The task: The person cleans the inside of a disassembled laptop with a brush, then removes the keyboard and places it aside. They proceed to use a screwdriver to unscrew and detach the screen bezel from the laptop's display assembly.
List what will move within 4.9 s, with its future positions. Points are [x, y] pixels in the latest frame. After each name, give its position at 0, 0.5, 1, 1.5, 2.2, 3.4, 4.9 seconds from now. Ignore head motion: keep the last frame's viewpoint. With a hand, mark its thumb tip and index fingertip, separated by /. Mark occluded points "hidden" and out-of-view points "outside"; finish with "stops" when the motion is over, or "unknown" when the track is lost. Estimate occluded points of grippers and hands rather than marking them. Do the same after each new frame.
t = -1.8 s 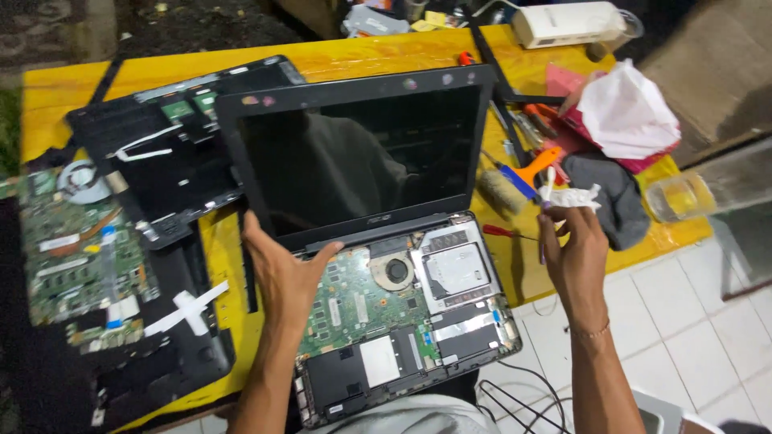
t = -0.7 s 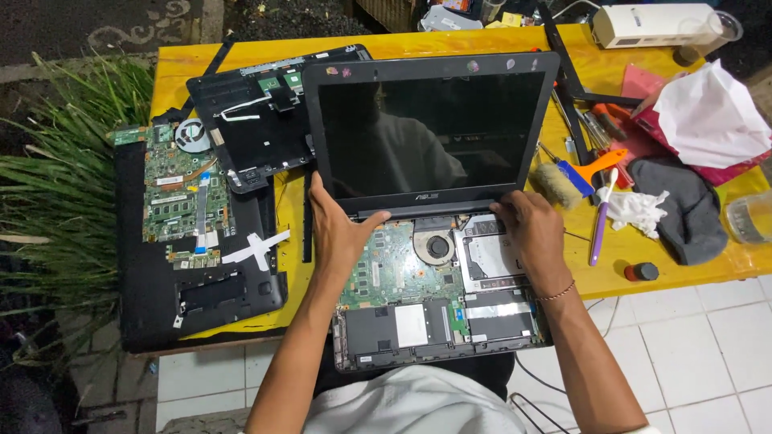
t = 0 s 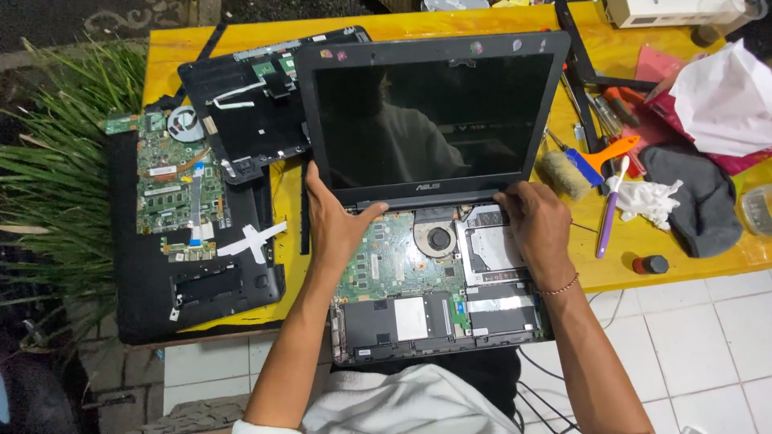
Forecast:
small red screwdriver: [559, 194] [559, 194] [559, 194] [559, 194] [559, 194] [559, 194] [535, 182]
right hand: [496, 197]/[506, 198] [495, 197]/[506, 195] [499, 197]/[506, 195] [498, 197]/[506, 194] [498, 197]/[504, 198] [679, 271]/[674, 248] [527, 196]/[538, 181]

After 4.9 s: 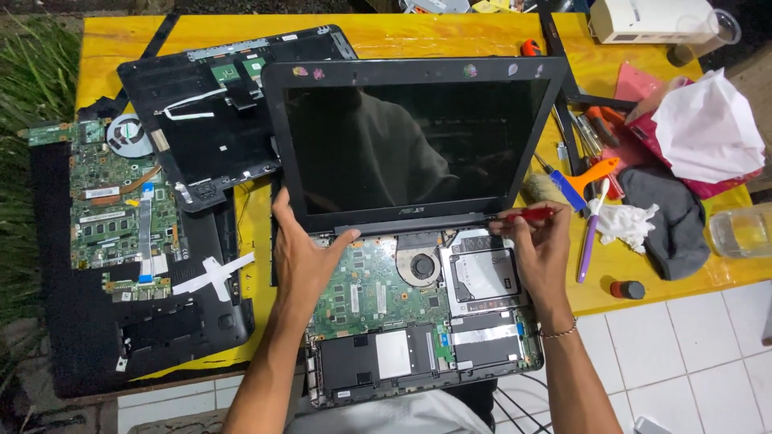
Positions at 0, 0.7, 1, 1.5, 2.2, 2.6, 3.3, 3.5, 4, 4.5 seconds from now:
small red screwdriver: [528, 215] [514, 223] [520, 210] [518, 205] [520, 206] [522, 214] [484, 261] [477, 268] [466, 285] [490, 278]
right hand: [516, 221]/[527, 205] [505, 228]/[519, 218] [504, 214]/[518, 200] [503, 212]/[516, 197] [503, 212]/[518, 198] [504, 216]/[520, 202] [470, 269]/[479, 256] [459, 278]/[468, 264] [457, 295]/[462, 280] [475, 283]/[487, 274]

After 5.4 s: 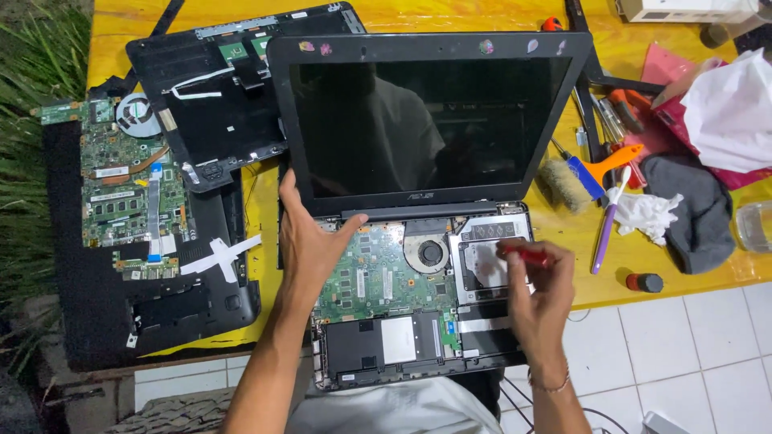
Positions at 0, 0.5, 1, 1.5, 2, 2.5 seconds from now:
small red screwdriver: [523, 253] [543, 207] [534, 201] [561, 233] [594, 247] [603, 244]
right hand: [509, 255]/[526, 243] [529, 211]/[541, 196] [522, 206]/[535, 190] [549, 232]/[564, 222] [582, 243]/[597, 240] [593, 238]/[608, 236]

